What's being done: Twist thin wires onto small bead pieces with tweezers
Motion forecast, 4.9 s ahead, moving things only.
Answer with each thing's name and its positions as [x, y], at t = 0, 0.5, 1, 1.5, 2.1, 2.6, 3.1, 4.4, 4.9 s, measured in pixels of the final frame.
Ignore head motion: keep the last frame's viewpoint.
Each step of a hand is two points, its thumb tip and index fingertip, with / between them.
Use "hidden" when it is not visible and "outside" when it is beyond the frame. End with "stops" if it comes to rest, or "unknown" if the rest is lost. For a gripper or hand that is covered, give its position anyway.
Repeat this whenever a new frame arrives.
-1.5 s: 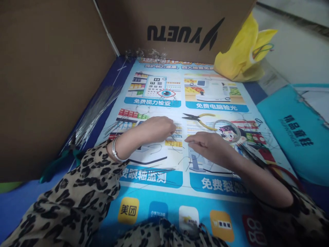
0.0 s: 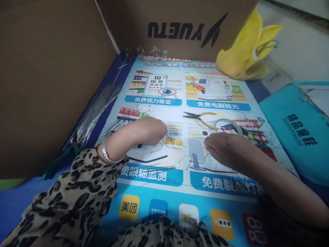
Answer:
left hand: [156, 136]/[155, 140] [156, 135]/[157, 139] [157, 155]/[154, 160] [180, 166]/[192, 163] [190, 170]/[197, 168] [188, 178]/[186, 182] [186, 178]/[184, 184] [190, 183]/[186, 187] [190, 183]/[187, 188]
right hand: [212, 146]/[215, 152] [214, 149]/[213, 153] [209, 143]/[211, 149] [216, 137]/[212, 141] [241, 143]/[240, 150] [245, 144]/[242, 148] [278, 139]/[271, 143] [268, 129]/[265, 132] [265, 126]/[264, 132]

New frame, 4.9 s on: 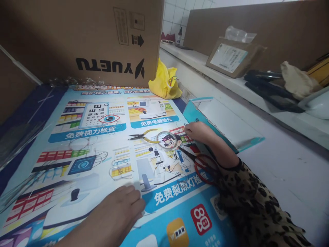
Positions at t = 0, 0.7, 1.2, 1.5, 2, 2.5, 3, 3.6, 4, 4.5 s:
left hand: [141, 210]/[141, 218] [141, 215]/[140, 218] [131, 181]/[138, 173] [132, 171]/[137, 172] [129, 165]/[127, 171] [130, 166]/[127, 174] [132, 169]/[130, 174] [119, 160]/[120, 163] [115, 156]/[118, 158] [116, 158]/[120, 158]
right hand: [187, 130]/[189, 134] [187, 123]/[187, 127] [170, 144]/[174, 150] [142, 166]/[146, 170] [134, 173]/[138, 175] [134, 172]/[139, 175] [132, 178]/[138, 180] [151, 151]/[148, 144] [147, 142]/[142, 136] [148, 132]/[143, 132]

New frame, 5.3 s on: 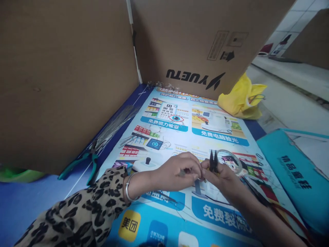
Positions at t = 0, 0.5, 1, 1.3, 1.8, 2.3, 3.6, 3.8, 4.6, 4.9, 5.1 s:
yellow-handled needle-nose pliers: [213, 170] [213, 168] [209, 171] [212, 168] [211, 168] [211, 167] [201, 168] [198, 171] stops
left hand: [198, 177]/[201, 179] [194, 161]/[198, 162] [195, 163]/[197, 169] [188, 158]/[189, 158] [170, 147]/[171, 148] [158, 145]/[159, 150] [186, 145]/[191, 151] [186, 145]/[190, 149] [189, 148]/[192, 151] [189, 146]/[190, 149] [189, 148]/[191, 152]
right hand: [201, 168]/[202, 175] [197, 165]/[197, 170] [195, 169]/[197, 176] [199, 166]/[200, 170] [198, 165]/[198, 169] [198, 164]/[200, 170] [201, 162]/[194, 174] [198, 165]/[193, 180] [195, 166]/[190, 178] stops

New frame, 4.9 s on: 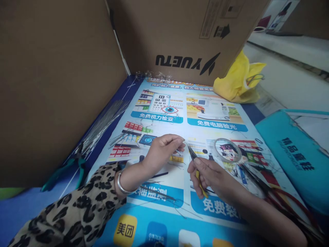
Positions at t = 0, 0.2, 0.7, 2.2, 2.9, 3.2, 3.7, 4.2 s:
thin wire with small bead piece: [185, 141] [186, 145] [186, 146] [186, 146] [186, 147] [186, 150] [188, 146] [187, 147]
left hand: [183, 140]/[185, 143] [184, 142]/[187, 145] [185, 144]/[187, 147] [185, 147]/[187, 149] stops
right hand: [193, 159]/[190, 172] [192, 160]/[189, 173] [192, 160]/[189, 173] [192, 160]/[189, 173] [190, 163]/[193, 179] [190, 166]/[196, 180] [194, 163]/[195, 179] [193, 162]/[194, 179]

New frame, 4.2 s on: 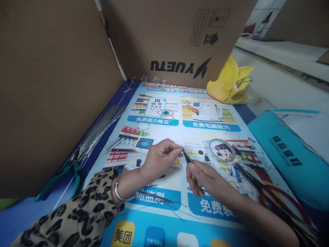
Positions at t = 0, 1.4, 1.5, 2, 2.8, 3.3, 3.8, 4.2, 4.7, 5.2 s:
thin wire with small bead piece: [182, 149] [180, 151] [180, 151] [182, 150] [177, 151] [178, 151] [180, 151] [181, 152] [178, 156] [177, 160]
left hand: [181, 149]/[181, 150] [180, 149]/[181, 151] [180, 149]/[180, 151] [181, 150]/[182, 150] [180, 146]/[174, 148] [180, 147]/[174, 150] [180, 150]/[177, 151] [178, 153]/[182, 155] [174, 157]/[176, 165] [179, 160]/[178, 165]
right hand: [188, 164]/[190, 180] [186, 166]/[187, 183] [187, 166]/[188, 183] [187, 165]/[189, 185] [185, 170]/[191, 186] [186, 167]/[189, 184] [187, 165]/[189, 183] [186, 166]/[191, 180] [186, 170]/[194, 183] [186, 173]/[197, 184]

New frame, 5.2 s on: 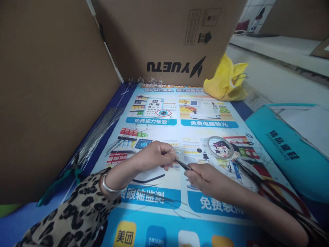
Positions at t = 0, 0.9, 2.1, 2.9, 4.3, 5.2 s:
yellow-handled needle-nose pliers: [189, 170] [190, 166] [188, 163] [189, 162] [188, 162] [192, 162]
thin wire with small bead piece: [175, 159] [178, 151] [176, 150] [177, 148] [176, 148] [176, 138]
left hand: [177, 159]/[176, 163] [177, 151]/[178, 156] [172, 154]/[173, 157] [177, 150]/[176, 154] [171, 151]/[174, 154] [173, 139]/[171, 145]
right hand: [184, 171]/[196, 182] [186, 165]/[192, 177] [184, 163]/[192, 174] [186, 162]/[192, 175] [183, 162]/[190, 172] [186, 160]/[192, 174]

